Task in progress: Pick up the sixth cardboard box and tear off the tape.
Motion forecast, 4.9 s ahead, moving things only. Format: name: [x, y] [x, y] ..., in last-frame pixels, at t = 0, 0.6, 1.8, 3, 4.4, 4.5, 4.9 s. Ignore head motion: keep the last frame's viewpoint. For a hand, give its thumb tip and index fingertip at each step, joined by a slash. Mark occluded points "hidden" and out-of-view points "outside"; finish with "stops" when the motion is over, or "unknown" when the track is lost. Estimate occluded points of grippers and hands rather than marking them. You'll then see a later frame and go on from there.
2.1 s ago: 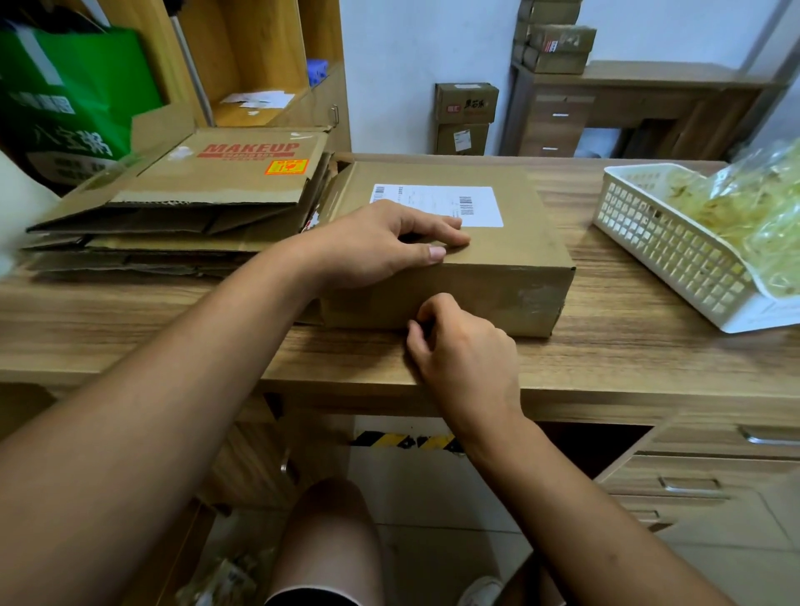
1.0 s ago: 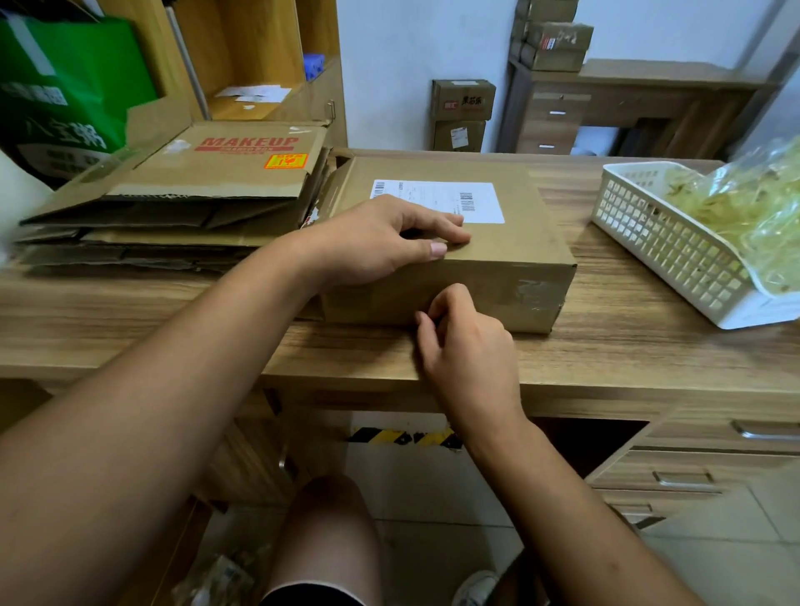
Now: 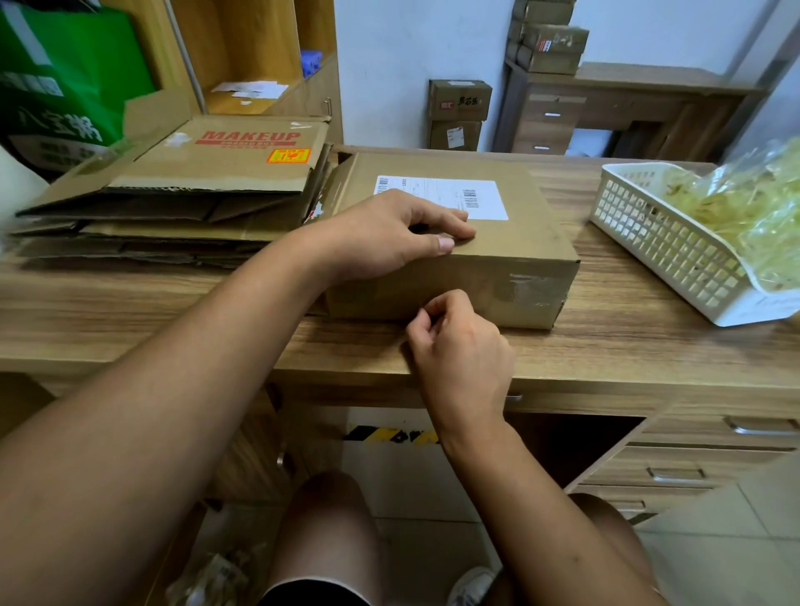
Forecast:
strip of clear yellowish packing tape: hidden [513, 306] [26, 13] [586, 296] [516, 300] [514, 300] [553, 312]
right hand: [422, 308]/[427, 315] [423, 305]/[430, 311] [454, 304]/[463, 312] [614, 304]/[623, 299] [514, 299]/[510, 309] [497, 308]/[505, 311] [560, 314]/[563, 311]

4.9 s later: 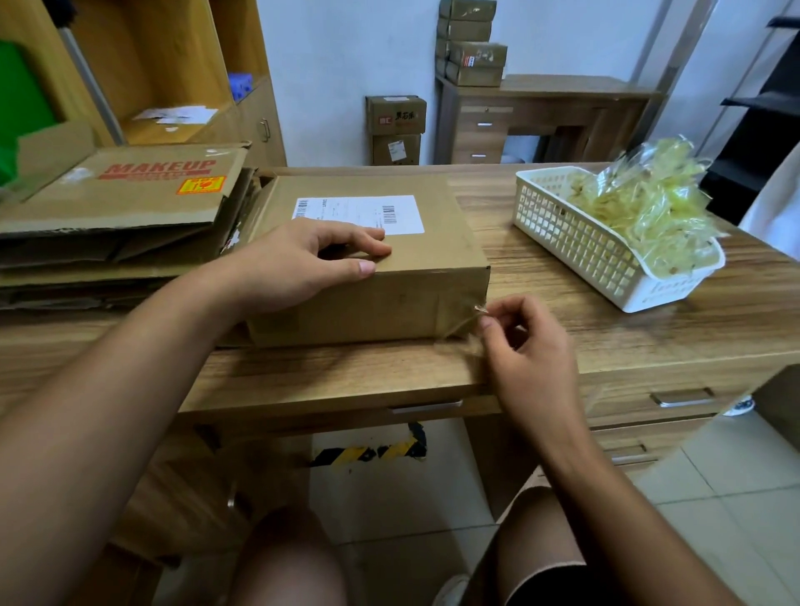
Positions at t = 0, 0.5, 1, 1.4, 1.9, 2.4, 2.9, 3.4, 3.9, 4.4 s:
strip of clear yellowish packing tape: [471, 319] [529, 329] [492, 328] [507, 326] [505, 329] [509, 310] [502, 311] [587, 323] [532, 313] [528, 327]
left hand: [371, 266]/[391, 251] [371, 267]/[392, 249] [374, 266]/[393, 249] [372, 267]/[393, 250] [371, 266]/[393, 249] [372, 267]/[394, 251] [380, 267]/[396, 251] [377, 269]/[394, 253] [402, 280]/[408, 260] [503, 351]/[477, 265]
right hand: [479, 320]/[478, 317] [542, 312]/[549, 318] [513, 308]/[517, 302] [517, 320]/[519, 313] [522, 321]/[494, 302] [497, 320]/[497, 294] [478, 307]/[495, 311] [570, 306]/[601, 311] [536, 310]/[526, 294] [508, 337]/[508, 311]

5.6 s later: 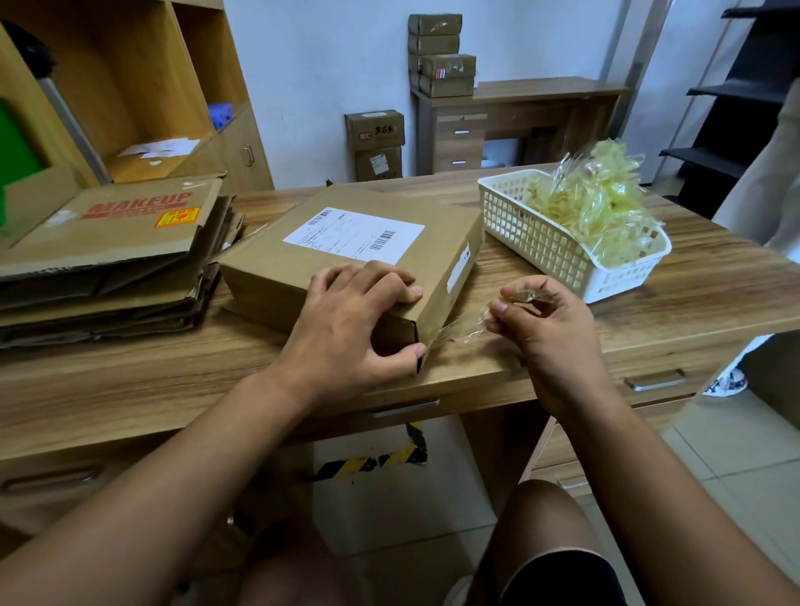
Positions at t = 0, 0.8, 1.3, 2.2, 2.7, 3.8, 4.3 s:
brown cardboard box with white shipping label: [360, 265] [373, 256] [377, 253] [386, 250] [386, 243] [365, 250] [362, 251]
strip of clear yellowish packing tape: [506, 310] [459, 322] [423, 329] [476, 312] [448, 321] [496, 307] [481, 315]
left hand: [426, 347]/[416, 300] [412, 340]/[395, 287] [391, 332]/[395, 265] [333, 329]/[351, 263] [391, 308]/[406, 247] [354, 308]/[380, 257] [347, 314]/[373, 262]
right hand: [490, 307]/[503, 296] [453, 308]/[456, 293] [401, 338]/[416, 310] [467, 313]/[474, 310] [443, 317]/[444, 311] [473, 327]/[486, 276] [448, 316]/[470, 302]

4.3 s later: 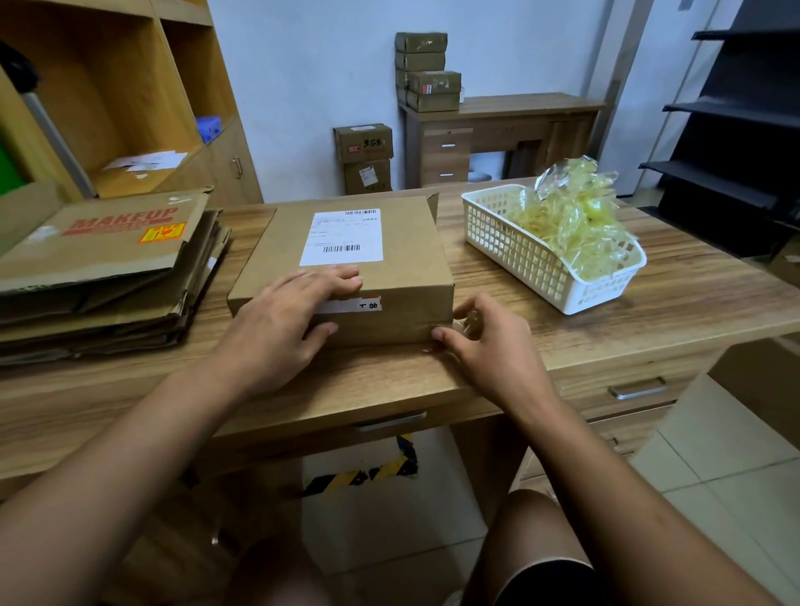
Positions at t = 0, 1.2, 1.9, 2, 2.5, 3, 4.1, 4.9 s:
brown cardboard box with white shipping label: [346, 266] [359, 270] stops
strip of clear yellowish packing tape: [465, 327] [490, 319] [464, 322] [460, 324] [453, 331] [463, 341] [524, 273] [590, 250]
left hand: [332, 328]/[357, 277] [409, 324]/[420, 269] [415, 328]/[426, 278] [415, 326]/[425, 277] [415, 333]/[424, 281] [406, 332]/[419, 282] [399, 332]/[415, 286] [402, 329]/[417, 289]
right hand: [433, 329]/[454, 315] [456, 323]/[475, 300] [477, 327]/[471, 309] [468, 332]/[469, 311] [465, 336]/[455, 322] [452, 344]/[463, 332] [518, 272]/[532, 273] [592, 235]/[611, 243]

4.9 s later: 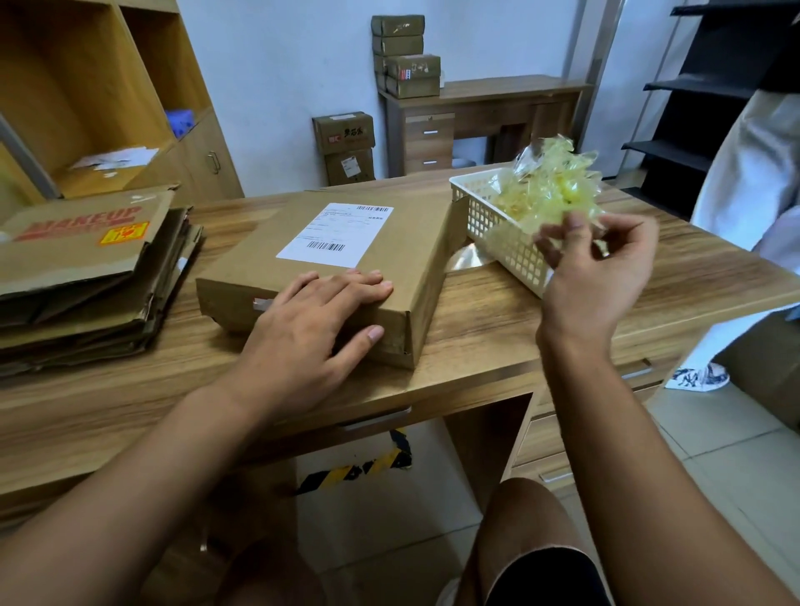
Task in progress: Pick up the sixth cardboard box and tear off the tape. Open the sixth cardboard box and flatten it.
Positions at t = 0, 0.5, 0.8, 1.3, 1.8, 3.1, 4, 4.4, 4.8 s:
strip of clear yellowish packing tape: [569, 235] [468, 215] [450, 222] [427, 271] [421, 290] [554, 208] hidden hidden hidden
left hand: [377, 326]/[392, 283] [380, 325]/[392, 281] [381, 324]/[393, 281] [380, 324]/[391, 283] [380, 328]/[393, 284] [383, 329]/[398, 292] [383, 329]/[398, 288] [390, 356]/[402, 278] [366, 353]/[360, 273]
right hand: [571, 219]/[590, 226] [459, 210]/[476, 204] [453, 212]/[453, 217] [441, 266]/[435, 245] [431, 297]/[408, 273] [547, 187]/[543, 189] [553, 219]/[539, 201] [471, 259]/[458, 226] [392, 363]/[390, 284]

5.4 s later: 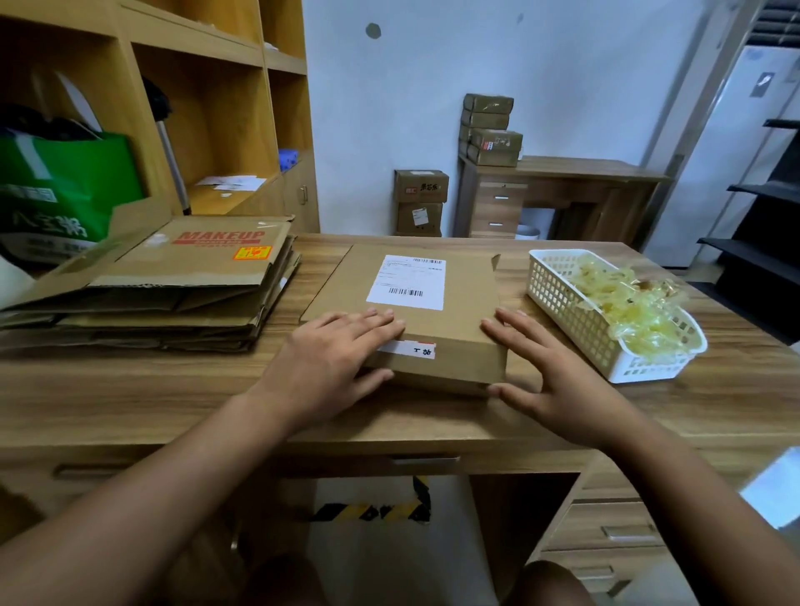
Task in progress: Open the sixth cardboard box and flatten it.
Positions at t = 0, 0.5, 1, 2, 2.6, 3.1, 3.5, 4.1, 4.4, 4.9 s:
brown cardboard box with white shipping label: [408, 312] [403, 307] [406, 306] [401, 312] [398, 313] [400, 312] [409, 313] [419, 326] [406, 328] [406, 330]
left hand: [385, 375]/[395, 320] [408, 343]/[410, 319] [414, 313]/[396, 323] [412, 303]/[380, 321] [412, 304]/[379, 328] [413, 307]/[391, 324] [420, 309]/[394, 320] [460, 367]/[449, 352] [446, 376]/[451, 351] [405, 364]/[407, 330]
right hand: [491, 388]/[482, 319] [535, 354]/[539, 328] [421, 409]/[421, 353] [370, 383]/[359, 341] [347, 413]/[304, 366] [416, 368]/[412, 323] [451, 378]/[470, 330] [559, 376]/[550, 357] [500, 339]/[494, 314] [463, 365]/[465, 336]

